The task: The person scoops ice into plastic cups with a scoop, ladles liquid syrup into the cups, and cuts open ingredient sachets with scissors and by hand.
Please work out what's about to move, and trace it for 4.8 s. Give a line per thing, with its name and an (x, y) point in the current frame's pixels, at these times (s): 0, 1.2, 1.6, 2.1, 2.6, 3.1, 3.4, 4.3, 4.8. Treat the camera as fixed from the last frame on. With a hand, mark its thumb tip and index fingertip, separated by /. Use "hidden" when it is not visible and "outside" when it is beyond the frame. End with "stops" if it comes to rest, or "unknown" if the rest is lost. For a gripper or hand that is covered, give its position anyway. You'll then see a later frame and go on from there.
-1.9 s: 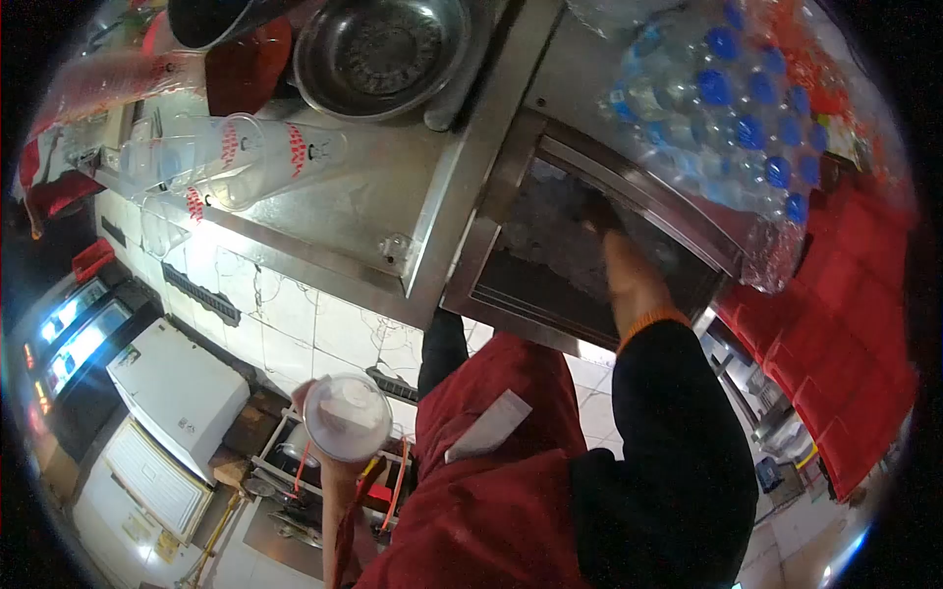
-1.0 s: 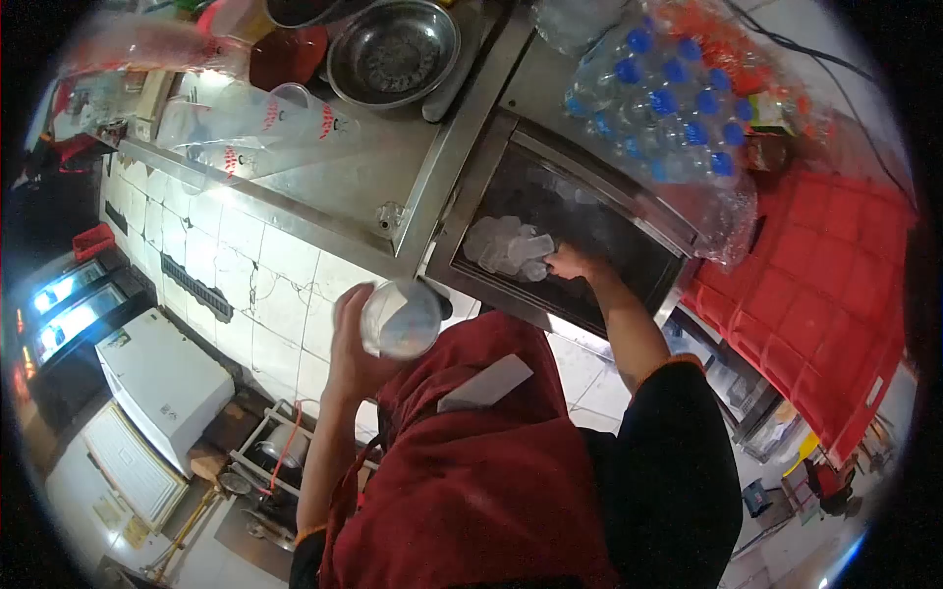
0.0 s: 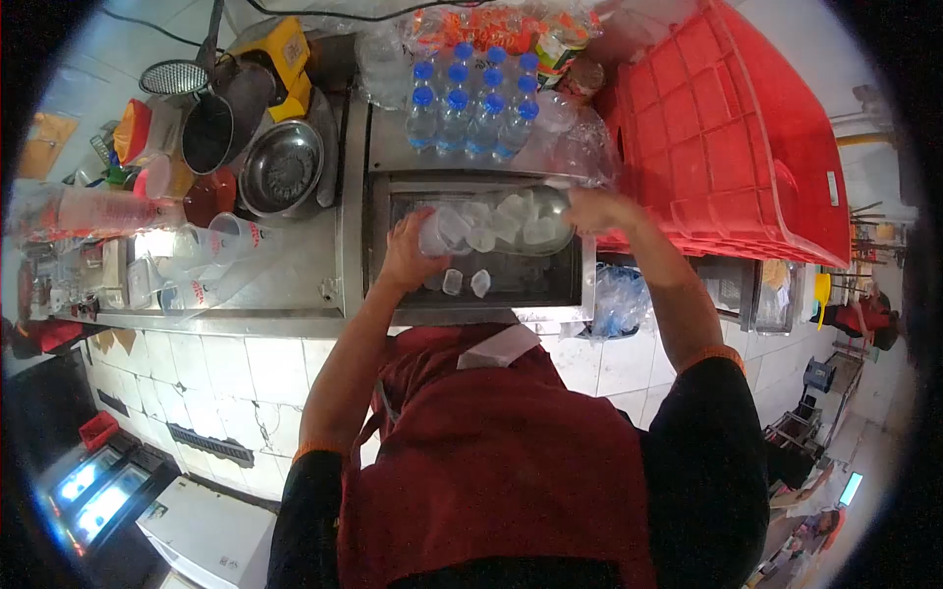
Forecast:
metal ice scoop: (523, 221) (525, 249) (526, 250) (472, 233) (461, 232) hidden hidden (518, 245) (517, 252)
clear plastic cup with red logo: (446, 231) (275, 253) (287, 219) stops
clear plastic cup with red logo: (236, 236) (236, 236) (236, 236) (307, 292) (402, 272) (312, 378) (321, 424) (421, 273) (424, 260)
left hand: (446, 257)/(431, 210) (315, 248)/(282, 238) (276, 263)/(235, 273) (328, 305)/(277, 290) (405, 297)/(377, 259) (342, 382)/(295, 364) (353, 421)/(315, 411) (418, 299)/(394, 256) (419, 289)/(401, 244)
right hand: (566, 222)/(569, 223) (565, 259)/(569, 265) (561, 262)/(565, 264) (522, 229)/(517, 219) (521, 201)/(524, 198) (508, 268)/(508, 257) (489, 260)/(494, 256) (570, 245)/(577, 246) (574, 248)/(590, 257)

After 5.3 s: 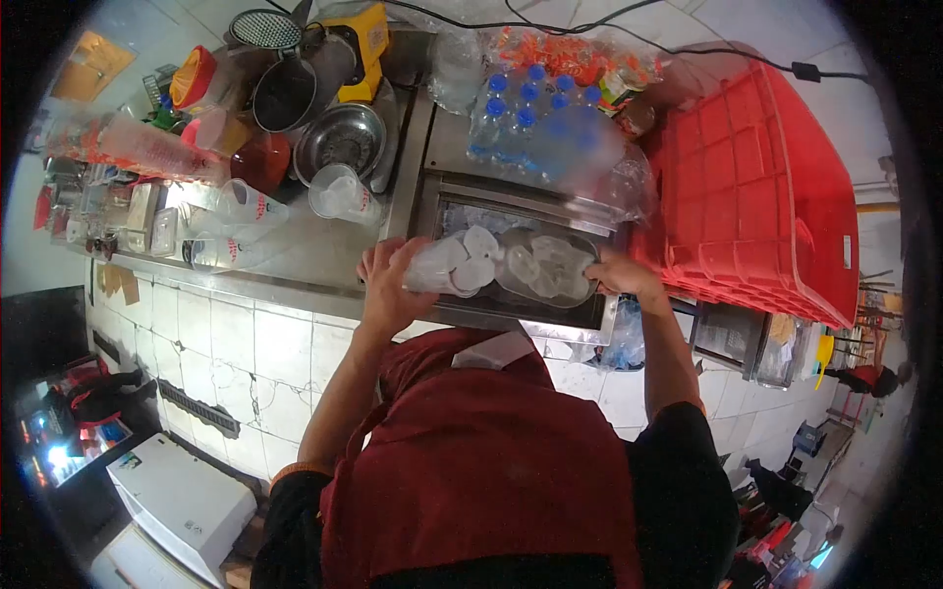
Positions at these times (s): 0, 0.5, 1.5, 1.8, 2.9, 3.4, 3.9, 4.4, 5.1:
metal ice scoop: (547, 267) (519, 282) hidden hidden (477, 238) (510, 272) (498, 281) (527, 266) (568, 292)
clear plastic cup with red logo: (449, 267) (368, 276) (276, 243) stops
clear plastic cup with red logo: (215, 252) (215, 252) (215, 252) (223, 243) (380, 397) (360, 408) (353, 428) (444, 296) (504, 261)
left hand: (429, 293)/(422, 242) (401, 298)/(374, 262) (221, 271)/(199, 262) (234, 259)/(211, 238) (400, 406)/(374, 383) (382, 410)/(357, 397) (382, 428)/(351, 411) (435, 318)/(419, 274) (495, 283)/(491, 240)
right hand: (584, 274)/(588, 276) (551, 297)/(549, 284) (508, 280)/(514, 279) (533, 312)/(542, 313) (489, 261)/(494, 256) (517, 267)/(521, 259) (491, 270)/(495, 268) (558, 282)/(566, 289) (604, 319)/(615, 326)

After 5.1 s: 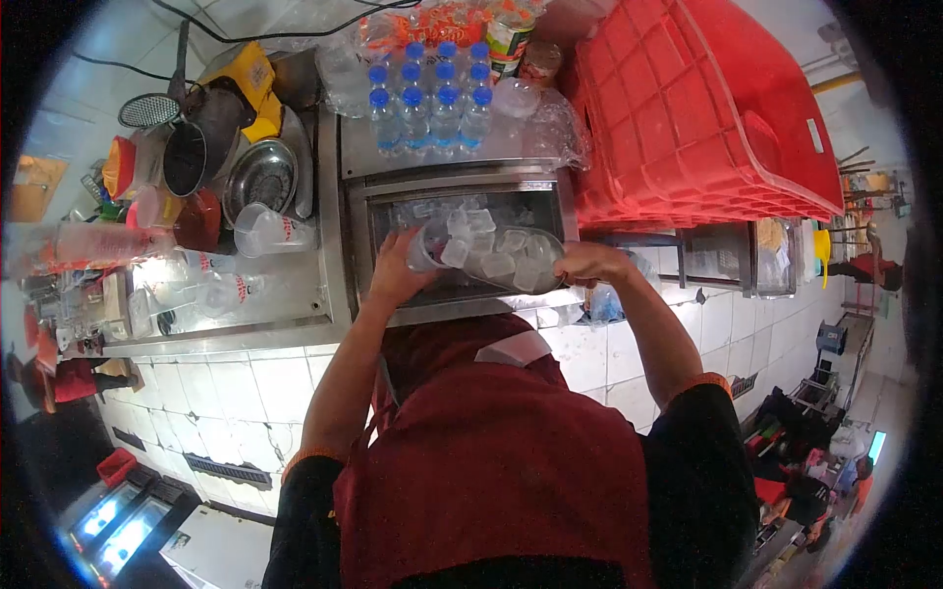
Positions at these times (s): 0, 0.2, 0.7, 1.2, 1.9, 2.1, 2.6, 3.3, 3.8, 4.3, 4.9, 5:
metal ice scoop: (511, 258) (512, 266) (510, 252) (523, 247) (512, 250) (510, 244) (524, 242) (444, 279) (504, 236) stops
clear plastic cup with red logo: (433, 246) (431, 244) (444, 253) (414, 255) (266, 308) (268, 291) stops
clear plastic cup with red logo: (189, 267) (189, 267) (189, 267) (189, 267) (189, 267) (189, 267) (195, 262) (313, 401) (411, 295) (430, 271) (420, 261) (419, 262)
left hand: (435, 270)/(418, 229) (429, 271)/(409, 231) (444, 276)/(431, 230) (430, 283)/(404, 232) (297, 293)/(261, 298) (299, 298)/(261, 298) (215, 275)/(188, 256) (341, 408)/(304, 386) (415, 318)/(393, 278) (433, 295)/(412, 252) (428, 288)/(403, 242) (426, 288)/(402, 243)
right hand: (559, 275)/(574, 279) (557, 287)/(572, 289) (575, 256)/(578, 254) (570, 248)/(589, 260) (530, 258)/(537, 255) (518, 251)/(525, 238) (508, 243)/(518, 230) (468, 274)/(475, 274) (545, 257)/(560, 266) (569, 257)/(573, 260) (553, 252)/(564, 254) (556, 253)/(568, 255)

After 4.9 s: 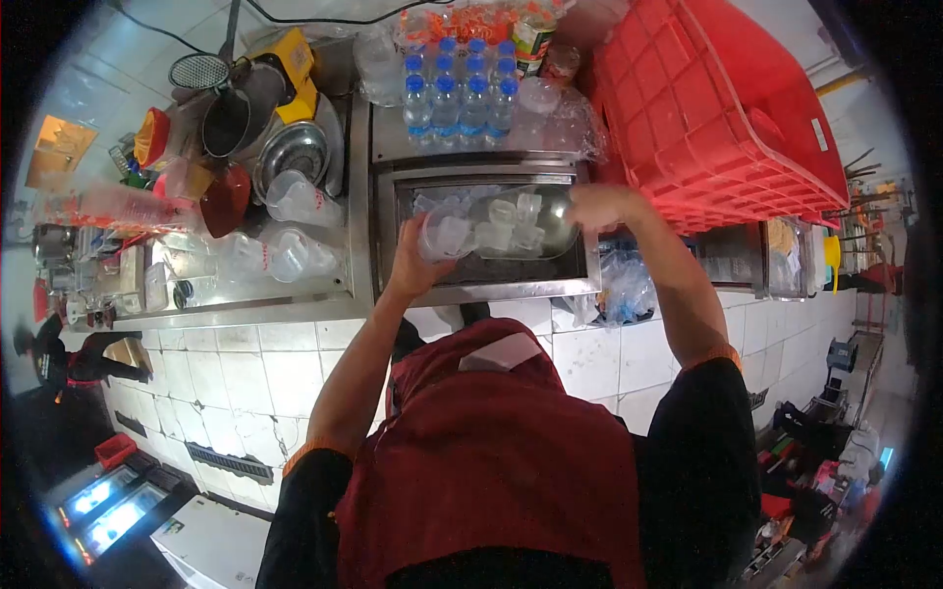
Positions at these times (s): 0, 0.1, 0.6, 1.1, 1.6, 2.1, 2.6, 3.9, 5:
metal ice scoop: (523, 222) (526, 223) (537, 230) (523, 235) (512, 248) (473, 229) (473, 229) (473, 230) (452, 203)
clear plastic cup with red logo: (446, 234) (445, 236) (453, 226) (420, 228) (384, 229) (321, 270) (195, 306) (206, 250) (206, 250)
clear plastic cup with red logo: (182, 265) (182, 265) (182, 265) (182, 265) (182, 265) (182, 265) (182, 265) (307, 424) (359, 418)
left hand: (452, 262)/(431, 216) (450, 263)/(430, 217) (464, 255)/(441, 209) (427, 254)/(396, 212) (412, 254)/(367, 216) (366, 276)/(316, 246) (212, 295)/(190, 299) (328, 424)/(305, 410) (390, 416)/(357, 400)
right hand: (574, 229)/(583, 232) (576, 229)/(588, 232) (595, 214)/(604, 217) (567, 227)/(578, 231) (532, 233)/(533, 225) (489, 210)/(491, 183) (462, 196)/(461, 162) (483, 240)/(486, 240) (450, 202)/(452, 199)

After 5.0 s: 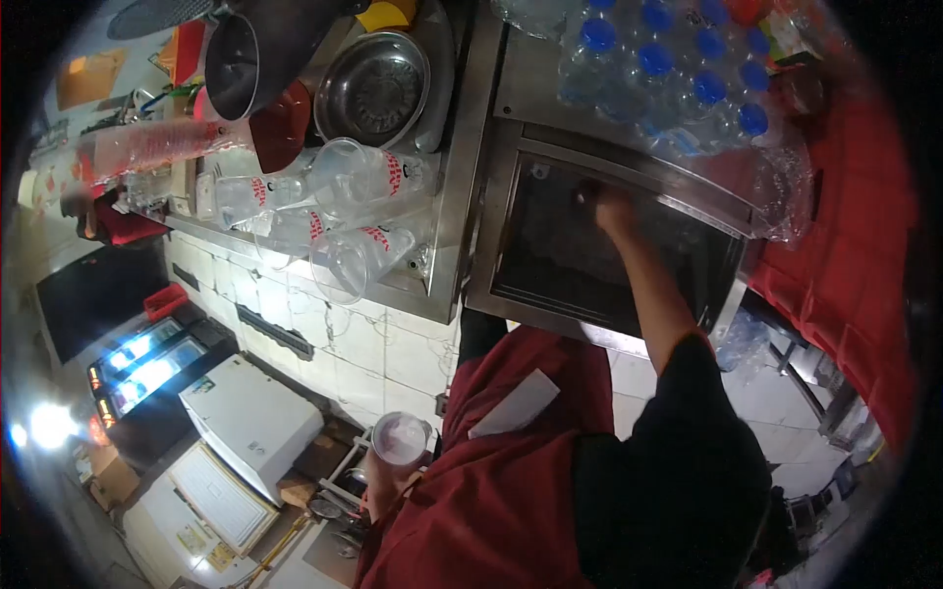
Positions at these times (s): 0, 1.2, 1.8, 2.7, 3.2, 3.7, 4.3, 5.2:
metal ice scoop: (589, 196) (577, 219) (585, 238) (599, 244) (720, 315) (725, 301) (748, 340) (581, 248)
clear plastic cup with red logo: (399, 439) (378, 419) (391, 406) (452, 374) (624, 260) (615, 264) (639, 270) (403, 381)
left hand: (431, 450)/(403, 420) (407, 429)/(376, 390) (420, 434)/(385, 384) (463, 411)/(435, 359) (615, 320)/(627, 251) (615, 321)/(622, 252) (638, 341)/(650, 261) (422, 458)/(358, 392)
right hand: (587, 188)/(590, 182) (577, 221)/(582, 216) (625, 233)/(630, 219) (639, 262)/(644, 263) (773, 348)/(774, 363) (779, 349)/(758, 300) (807, 387)/(808, 396) (608, 210)/(627, 166)

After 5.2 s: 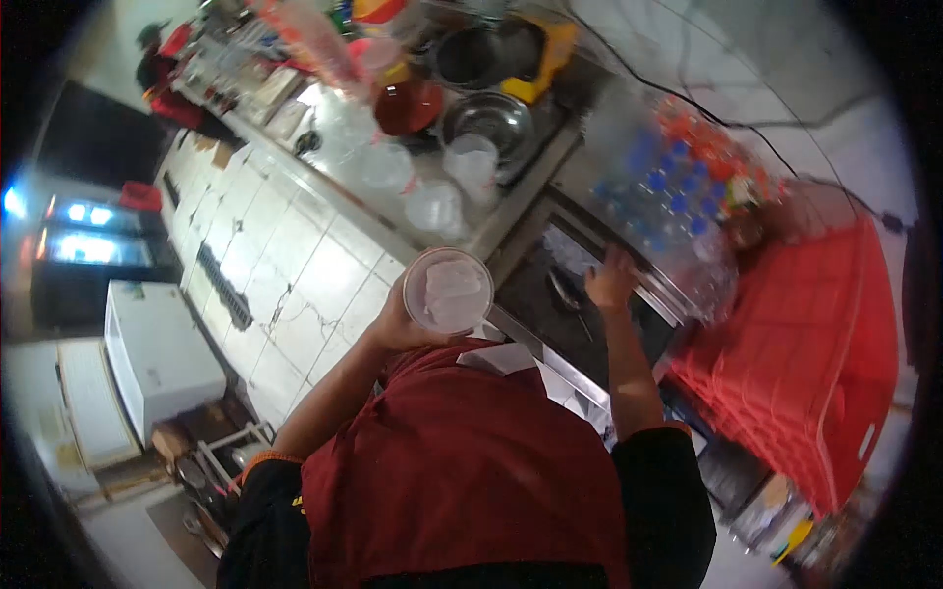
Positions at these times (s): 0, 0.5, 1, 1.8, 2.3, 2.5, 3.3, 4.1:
clear plastic cup with red logo: (448, 292) (265, 211) (300, 127) hidden hidden hidden hidden hidden
steel sliding ice bin lid: (622, 262) (585, 275) (545, 264) hidden hidden hidden hidden hidden
left hand: (463, 328)/(451, 257) (285, 215)/(266, 192) (302, 144)/(302, 114) (230, 24)/(237, 19) outside outside outside outside
right hand: (593, 270)/(615, 246) (550, 321)/(570, 291) (449, 276)/(489, 260) (334, 243)/(344, 244) (261, 164)/(277, 174) (258, 151)/(271, 164) (241, 214)/(248, 223) (228, 237)/(232, 245)

